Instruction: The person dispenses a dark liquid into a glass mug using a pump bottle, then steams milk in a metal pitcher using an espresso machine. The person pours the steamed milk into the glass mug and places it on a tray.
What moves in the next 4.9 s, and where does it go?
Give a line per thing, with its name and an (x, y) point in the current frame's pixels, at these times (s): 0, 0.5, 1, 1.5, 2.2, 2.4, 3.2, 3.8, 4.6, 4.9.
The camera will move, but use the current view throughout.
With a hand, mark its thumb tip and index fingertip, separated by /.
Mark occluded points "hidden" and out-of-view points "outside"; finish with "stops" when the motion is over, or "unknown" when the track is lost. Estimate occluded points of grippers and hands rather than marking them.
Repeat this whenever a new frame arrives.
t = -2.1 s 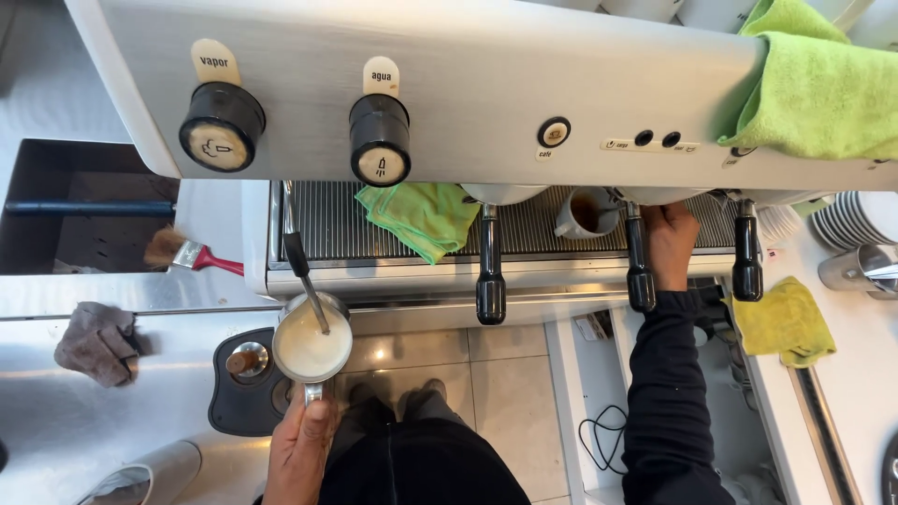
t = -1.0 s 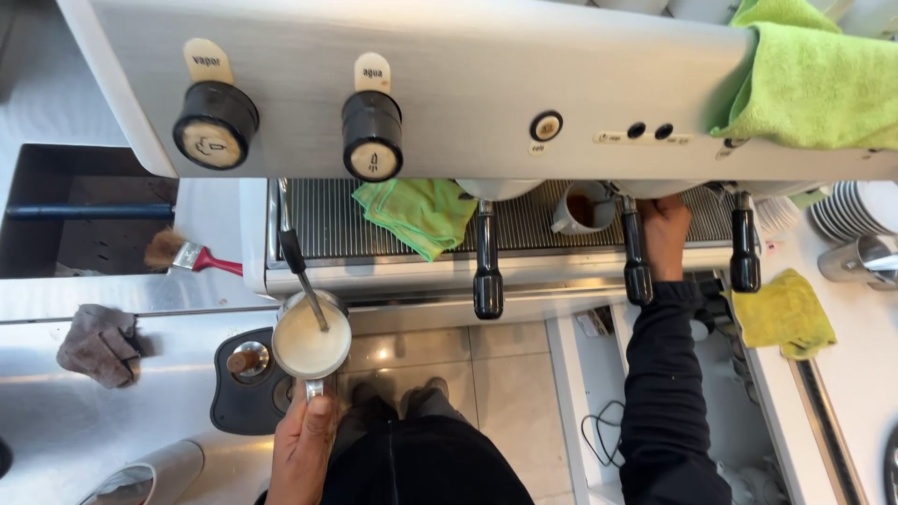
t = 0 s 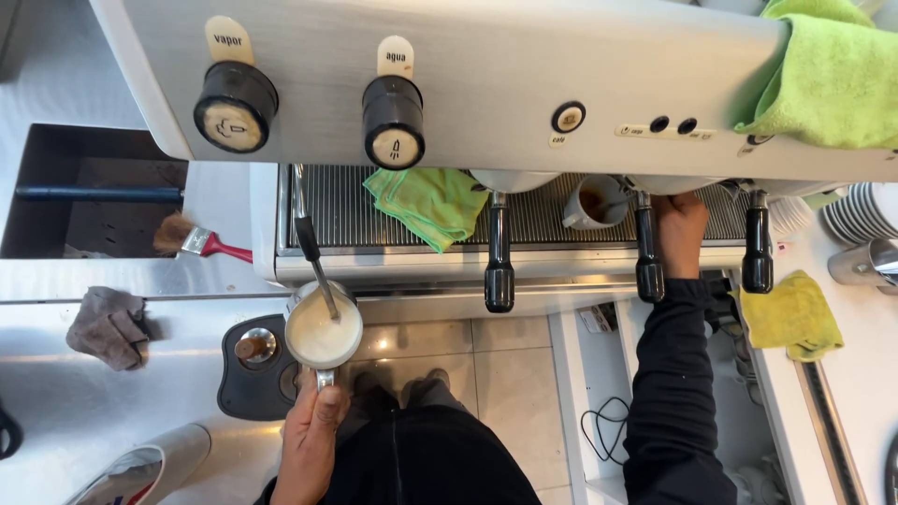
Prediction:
large steel milk pitcher: (323, 327) (324, 326) (322, 329) (320, 325) (319, 320) (320, 321) (320, 318) (324, 330) (338, 322) (341, 319)
metal spoon: (620, 203) (623, 201) (627, 204) (655, 212) (661, 208) (666, 208) (678, 218) (660, 240) (660, 240) hidden
left hand: (331, 389)/(348, 372) (331, 388)/(347, 367) (331, 386)/(342, 357) (329, 382)/(339, 353) (326, 380)/(346, 387) (326, 379)/(345, 390) (326, 377)/(345, 387) (334, 389)/(340, 411) (338, 387)/(343, 406) (338, 385)/(344, 402)
right hand: (659, 192)/(655, 196) (659, 192)/(657, 193) (659, 196)/(657, 199) (701, 207)/(692, 207) (687, 211)/(684, 204) (684, 213)/(681, 202) (708, 226)/(700, 224) (718, 286)/(723, 283) (370, 273)/(306, 296) (371, 273)/(307, 294)

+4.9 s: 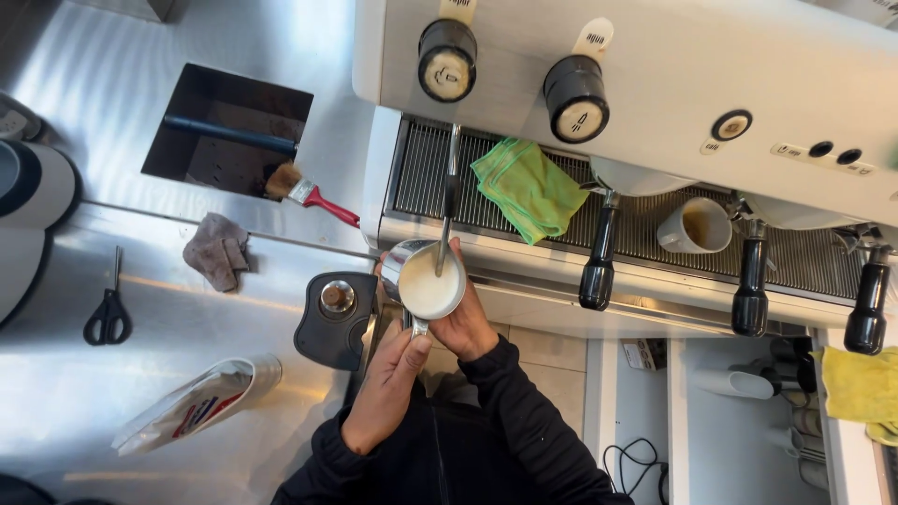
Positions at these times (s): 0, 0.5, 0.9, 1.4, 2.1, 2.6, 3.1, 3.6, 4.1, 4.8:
large steel milk pitcher: (427, 278) (426, 276) (426, 274) (428, 278) (430, 280) (429, 278) (433, 281) (432, 282) (433, 279) (427, 300)
small green cleaning cloth: (529, 188) (529, 188) (529, 188) (529, 188) (529, 188) (529, 188) (529, 188) (529, 188) (529, 188) (515, 223)
black steam knob: (446, 62) (446, 62) (446, 62) (446, 62) (446, 62) (446, 62) (457, 63) (456, 55) (463, 49) (463, 49)
left hand: (423, 339)/(420, 358) (421, 336)/(421, 354) (421, 335)/(419, 356) (426, 340)/(424, 358) (427, 341)/(425, 361) (425, 340)/(419, 366) (430, 342)/(422, 366) (430, 341)/(421, 365) (430, 342)/(424, 364) (422, 350)/(419, 379)
right hand: (459, 238)/(393, 249) (459, 237)/(396, 247) (459, 238)/(399, 245) (462, 238)/(401, 247) (462, 240)/(400, 250) (478, 191)/(484, 159) (465, 95)/(421, 47) (466, 98)/(430, 32) (495, 160)/(489, 134) (533, 226)/(513, 219)

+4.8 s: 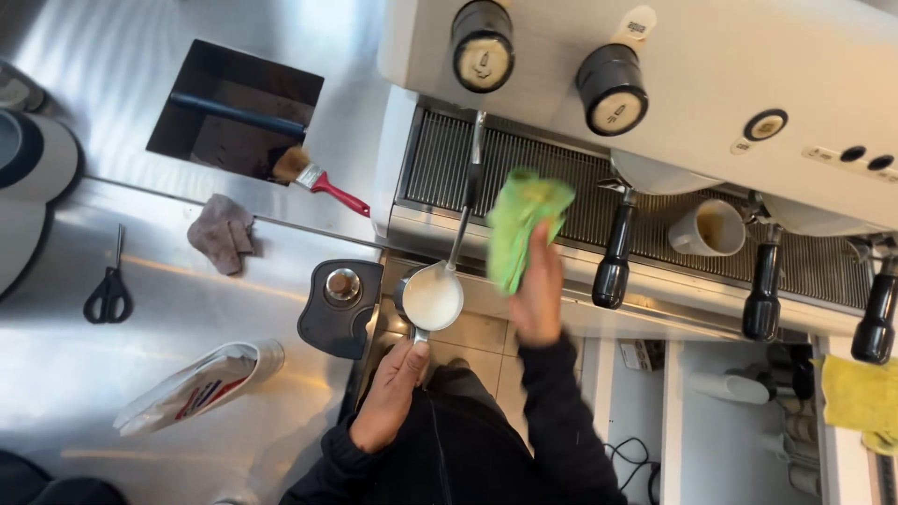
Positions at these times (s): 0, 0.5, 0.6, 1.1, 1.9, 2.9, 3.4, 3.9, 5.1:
large steel milk pitcher: (429, 297) (359, 348) (335, 350) (326, 473) outside outside outside outside outside
small green cleaning cloth: (522, 224) (469, 260) (452, 262) (434, 163) hidden hidden hidden hidden outside
steam wand with black grip: (471, 185) (487, 187) (473, 176) (454, 119) hidden hidden hidden hidden hidden
left hand: (422, 347)/(418, 376) (359, 393)/(366, 418) (344, 408)/(355, 432) outside outside outside outside outside outside
right hand: (541, 228)/(520, 220) (476, 242)/(453, 249) (486, 245)/(464, 246) (447, 160)/(463, 147) outside outside outside outside outside

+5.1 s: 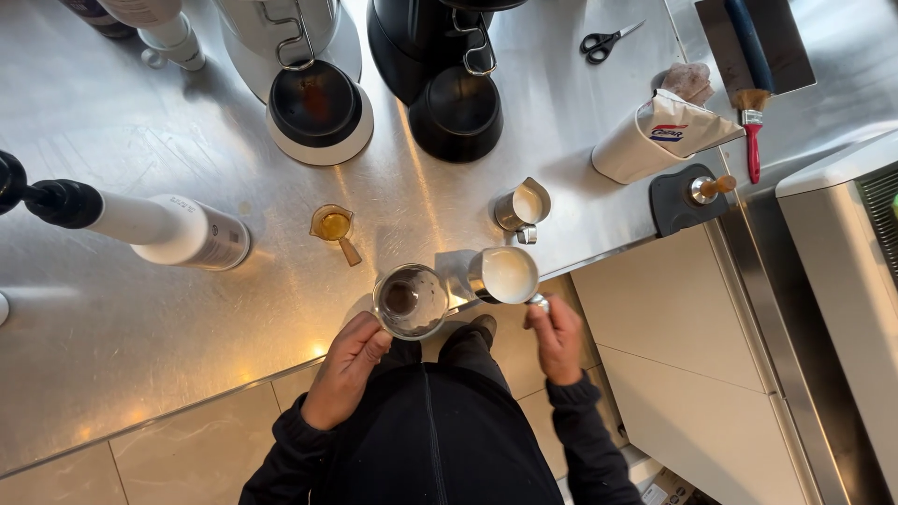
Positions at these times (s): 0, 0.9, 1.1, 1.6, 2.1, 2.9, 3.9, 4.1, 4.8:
large steel milk pitcher: (505, 276) (541, 296) (538, 294) (538, 295) (544, 298) (550, 299) (557, 315) (561, 319) (570, 320)
tall glass mug: (410, 300) (427, 298) (429, 299) (432, 300) (435, 302) (439, 304) stops
left hand: (386, 333)/(397, 338) (406, 334)/(411, 333) (408, 336)/(410, 336) (410, 337)/(412, 340) (413, 341)/(414, 343) (415, 340)/(412, 350) (417, 336)/(418, 344) (417, 334)/(418, 345) (420, 335)/(428, 338)
right hand: (535, 305)/(531, 313) (595, 322)/(610, 303) (590, 324)/(607, 302) (589, 327)/(607, 306) (595, 330)/(616, 310) (596, 336)/(617, 309) (606, 357)/(629, 325) (612, 364)/(638, 331) (624, 364)/(649, 333)

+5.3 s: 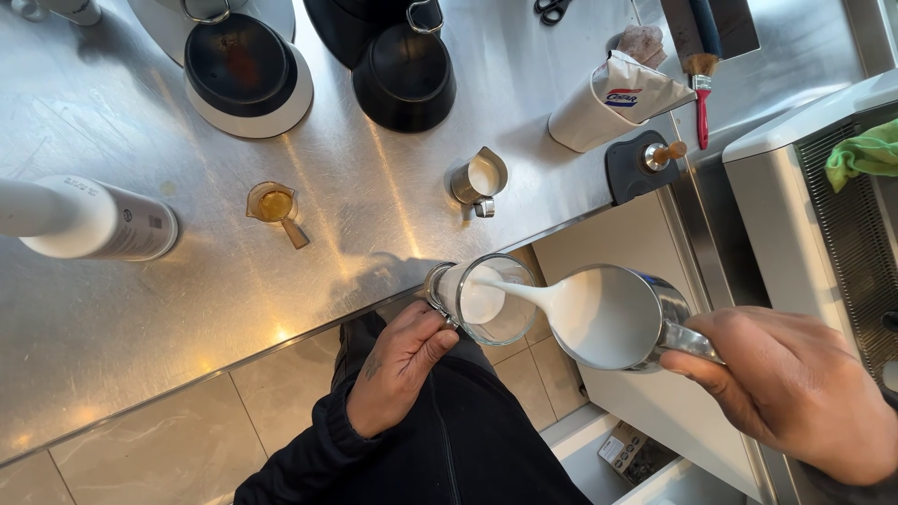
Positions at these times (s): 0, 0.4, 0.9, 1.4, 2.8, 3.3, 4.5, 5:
large steel milk pitcher: (615, 318) (611, 345) (621, 339) (632, 335) (628, 365) (639, 348) (642, 357) (637, 352)
tall glass mug: (485, 297) (489, 297) (493, 300) (499, 306) (506, 305) stops
left hand: (453, 333)/(460, 329) (453, 332)/(460, 330) (459, 335)/(459, 337) (462, 340)/(468, 336) (468, 337)/(472, 338) (469, 336)/(465, 344) stops
right hand: (673, 370)/(699, 339) (675, 398)/(701, 367) (676, 393)/(703, 365) (694, 394)/(709, 362) (697, 419)/(711, 383) (710, 398)/(716, 377) (716, 402)/(722, 385) (709, 401)/(708, 379)

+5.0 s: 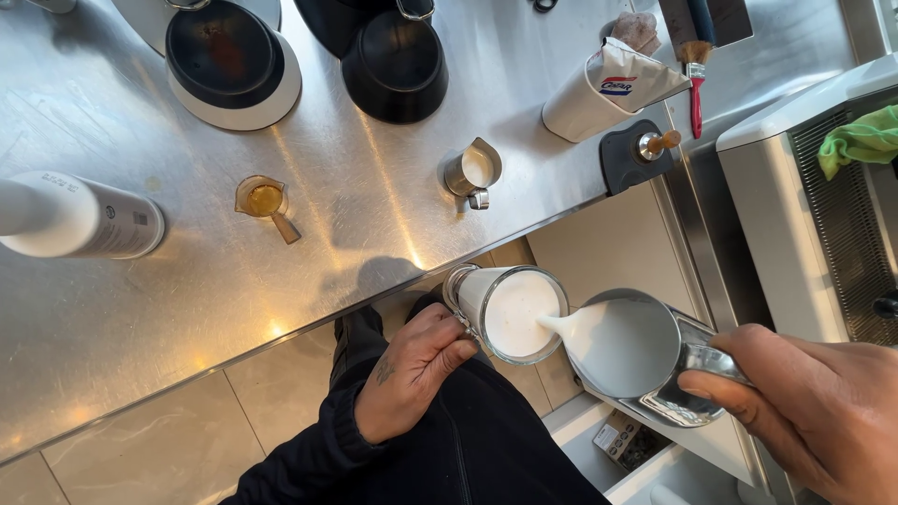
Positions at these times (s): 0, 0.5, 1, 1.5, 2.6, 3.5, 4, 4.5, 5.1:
large steel milk pitcher: (638, 352) (643, 348) (648, 352) (636, 348) (520, 208) (501, 184) (501, 184) (501, 184) hidden
tall glass mug: (512, 313) (511, 311) (513, 311) (515, 307) (505, 314) (521, 323) (597, 398) outside outside
left hand: (472, 341)/(470, 348) (472, 342)/(477, 343) (473, 341)/(475, 345) (475, 339)/(474, 345) (471, 349)/(463, 356) (488, 351)/(478, 356) (560, 402)/(546, 402) outside outside
right hand: (710, 400)/(708, 379) (716, 390)/(712, 365) (722, 399)/(711, 373) (726, 399)/(727, 364) (557, 233)/(545, 244) (527, 243)/(540, 210) (595, 455)/(681, 362) outside outside

